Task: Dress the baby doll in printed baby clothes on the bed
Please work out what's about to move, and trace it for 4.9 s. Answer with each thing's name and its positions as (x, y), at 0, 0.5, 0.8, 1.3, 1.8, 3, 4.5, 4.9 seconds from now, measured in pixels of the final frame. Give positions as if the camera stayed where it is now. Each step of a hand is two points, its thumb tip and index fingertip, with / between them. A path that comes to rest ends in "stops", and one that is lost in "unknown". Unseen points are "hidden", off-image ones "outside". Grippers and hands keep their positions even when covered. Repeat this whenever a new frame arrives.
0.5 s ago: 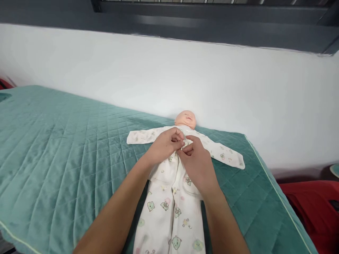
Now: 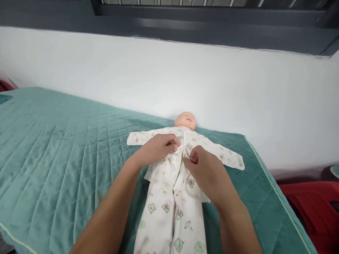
white printed baby shirt: (181, 152) (182, 148) (182, 150) (181, 151) (182, 152) (180, 153) (176, 156) (173, 157)
left hand: (177, 147)/(177, 151) (177, 160)/(175, 164) (183, 158)/(181, 159) (182, 158)/(180, 158) (187, 155)/(180, 156) (176, 159)/(177, 154) (169, 151)/(167, 158) (144, 182)/(149, 175)
right hand: (189, 160)/(195, 163) (186, 156)/(196, 170) (184, 154)/(188, 166) (183, 149)/(184, 168) (185, 146)/(184, 158) (181, 154)/(182, 155) (185, 153)/(185, 143) (189, 169)/(190, 156)

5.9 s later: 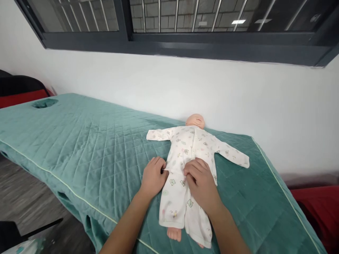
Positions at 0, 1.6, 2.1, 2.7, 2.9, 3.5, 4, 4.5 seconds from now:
left hand: (163, 169)/(163, 170) (178, 157)/(177, 158) (161, 163)/(162, 162) (154, 139)/(152, 129) (153, 137)/(154, 128) (147, 137)/(149, 128) (149, 138)/(150, 127) (154, 137)/(156, 128)
right hand: (192, 171)/(186, 178) (207, 163)/(211, 156) (213, 179)/(212, 169) (215, 166)/(213, 168) (209, 175)/(212, 183) (240, 159)/(236, 156) (251, 161)/(251, 156) (237, 161)/(239, 153)

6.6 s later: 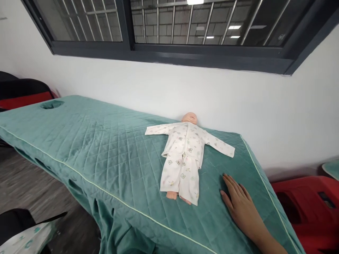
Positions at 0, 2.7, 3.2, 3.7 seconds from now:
white garment with teal print: (29, 238) hidden hidden (243, 176)

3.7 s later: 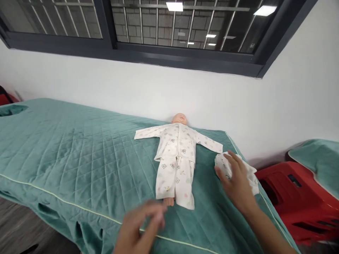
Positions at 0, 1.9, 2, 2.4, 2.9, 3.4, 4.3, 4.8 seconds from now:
white printed baby shirt: (177, 142) (178, 144) (179, 144) (180, 145) (180, 143) (196, 143) (159, 139) (156, 144)
left hand: (155, 191)/(160, 191) (184, 129)/(179, 133) (183, 127)/(177, 132) (181, 139)/(180, 141) (180, 132)/(173, 136) (162, 127)/(160, 124) (153, 130)/(153, 127) (153, 129)/(154, 127)
right hand: (218, 166)/(223, 154) (184, 129)/(185, 121) unknown

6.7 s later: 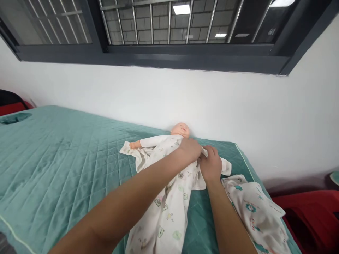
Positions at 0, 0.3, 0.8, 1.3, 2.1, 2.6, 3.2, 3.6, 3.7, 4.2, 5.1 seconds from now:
white printed baby shirt: (200, 169) (198, 173) (196, 171) (196, 170) (194, 169) (189, 170) (203, 167) stops
white printed baby pants: (164, 208) (164, 208) (164, 208) (164, 208) (164, 208) (164, 208) (162, 194) (162, 194) (161, 194) (161, 197) (160, 210)
baby doll: (173, 168) (171, 166) (168, 167) (165, 166) (160, 164) (164, 165) (165, 161) stops
left hand: (194, 151)/(195, 151) (200, 152)/(199, 146) (197, 156)/(198, 154) (195, 152)/(199, 150) (190, 147)/(194, 142) (185, 146)/(184, 143) (158, 139)/(160, 137) (168, 141)/(166, 136) (168, 141)/(166, 137) (168, 148)/(169, 151) (148, 166)/(144, 172)
right hand: (205, 156)/(202, 147) (206, 153)/(204, 147) (207, 155)/(205, 150) (210, 156)/(205, 148) (214, 156)/(214, 149) (192, 151)/(190, 148) (182, 149)/(183, 145) (183, 150)/(182, 146) (182, 150)/(180, 147) (171, 158)/(176, 146) (177, 159)/(179, 163)

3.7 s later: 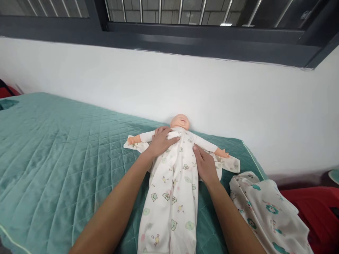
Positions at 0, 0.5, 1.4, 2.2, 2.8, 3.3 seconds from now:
white printed baby pants: (172, 192) (172, 195) (171, 212) (171, 216) (172, 206) (172, 207)
left hand: (179, 137)/(175, 132) (179, 145)/(180, 148) (158, 164)/(154, 169) (158, 167)/(159, 161) (157, 162)/(161, 153) (151, 180)/(157, 176)
right hand: (194, 147)/(190, 144) (183, 155)/(187, 142) (189, 157)/(191, 161) (193, 174)/(198, 180) (194, 182)/(192, 173) (189, 178)/(196, 180)

